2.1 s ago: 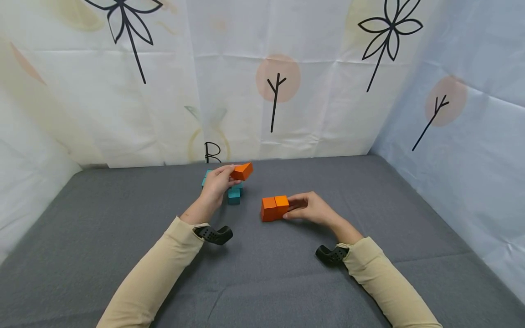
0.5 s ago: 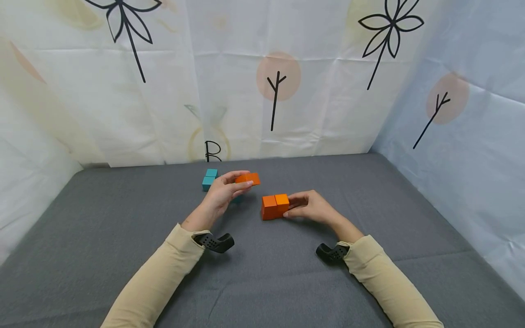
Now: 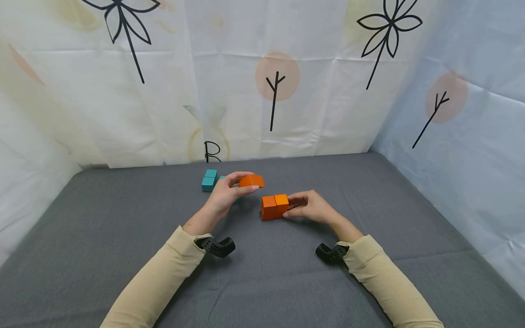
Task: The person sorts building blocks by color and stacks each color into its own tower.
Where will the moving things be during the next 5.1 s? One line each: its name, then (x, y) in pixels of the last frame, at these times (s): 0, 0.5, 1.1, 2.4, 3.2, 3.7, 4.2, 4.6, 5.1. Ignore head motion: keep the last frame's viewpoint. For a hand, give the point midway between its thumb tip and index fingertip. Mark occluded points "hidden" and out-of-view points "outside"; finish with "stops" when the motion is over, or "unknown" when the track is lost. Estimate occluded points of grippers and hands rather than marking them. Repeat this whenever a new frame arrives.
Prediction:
orange triangular block: (253, 181) (259, 183) (268, 190) (276, 196) stops
left hand: (254, 181) (261, 182) (270, 189) (279, 196) (267, 192) (240, 184) (223, 189) (215, 188) (211, 190)
right hand: (283, 209) (282, 209) (283, 209) (283, 209) (282, 209) (281, 204) (274, 191) (255, 186) (231, 190)

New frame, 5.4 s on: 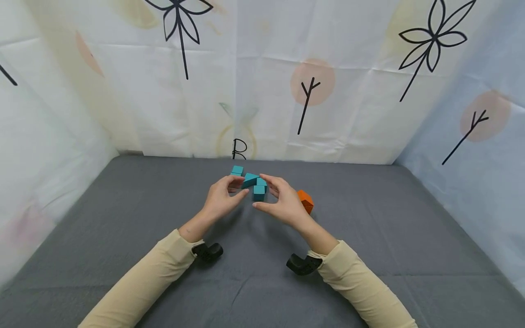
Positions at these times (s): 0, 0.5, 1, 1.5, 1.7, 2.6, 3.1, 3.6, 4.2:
teal cube: (259, 193) (259, 193) (258, 193) (254, 195) (251, 197) (224, 205) (211, 206) (204, 208) (203, 209)
left hand: (244, 185) (246, 184) (250, 187) (249, 195) (246, 197) (219, 205) (206, 207) (199, 208) (200, 211)
right hand: (256, 189) (257, 189) (258, 194) (256, 197) (253, 198) (226, 205) (213, 205) (206, 207) (205, 209)

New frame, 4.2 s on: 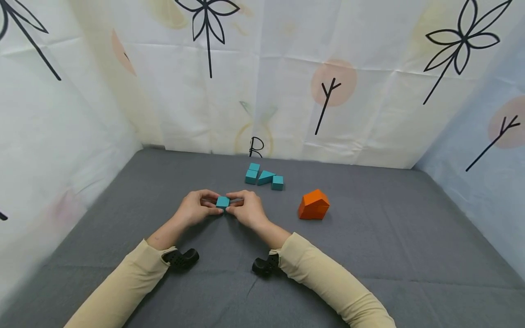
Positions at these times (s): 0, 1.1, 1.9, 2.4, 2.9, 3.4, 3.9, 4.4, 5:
teal cube: (277, 183) (277, 183) (277, 183) (277, 183) (277, 180) (277, 181) (274, 184) (265, 189) (245, 196)
right hand: (224, 203) (238, 193) (265, 180) (275, 174) (276, 177) (277, 178) (274, 182) (265, 185) (245, 193)

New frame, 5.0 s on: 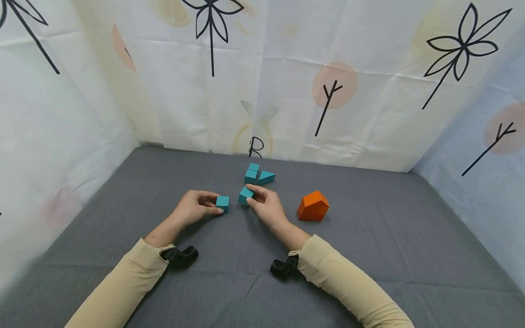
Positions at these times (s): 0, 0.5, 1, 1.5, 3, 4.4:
teal cube: (245, 196) (237, 203) (236, 206) stops
right hand: (245, 193) (235, 199) (233, 202) (231, 203) (243, 185) (247, 175)

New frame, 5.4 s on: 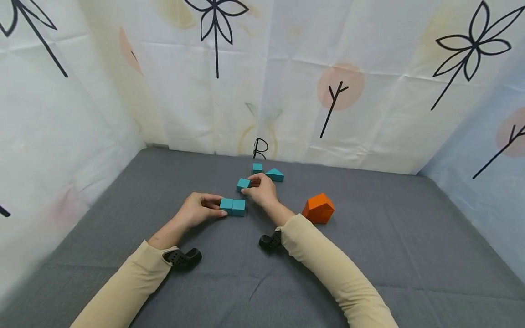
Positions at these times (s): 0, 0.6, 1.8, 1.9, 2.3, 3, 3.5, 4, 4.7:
teal cube: (243, 185) (241, 188) (227, 197) stops
right hand: (243, 185) (241, 188) (226, 197) (226, 198) (226, 199) (230, 194) (242, 180) (253, 174) (256, 169)

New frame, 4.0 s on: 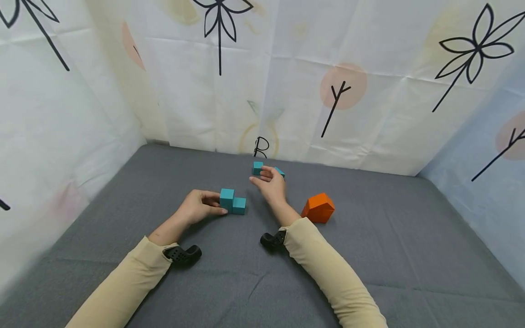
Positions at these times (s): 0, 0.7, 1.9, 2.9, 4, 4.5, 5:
teal cube: (258, 169) (258, 167) (257, 167) (254, 171) (246, 178) (245, 186) (242, 196)
right hand: (255, 172) (257, 167) (254, 166) (251, 170) (240, 178) (239, 187) (238, 196)

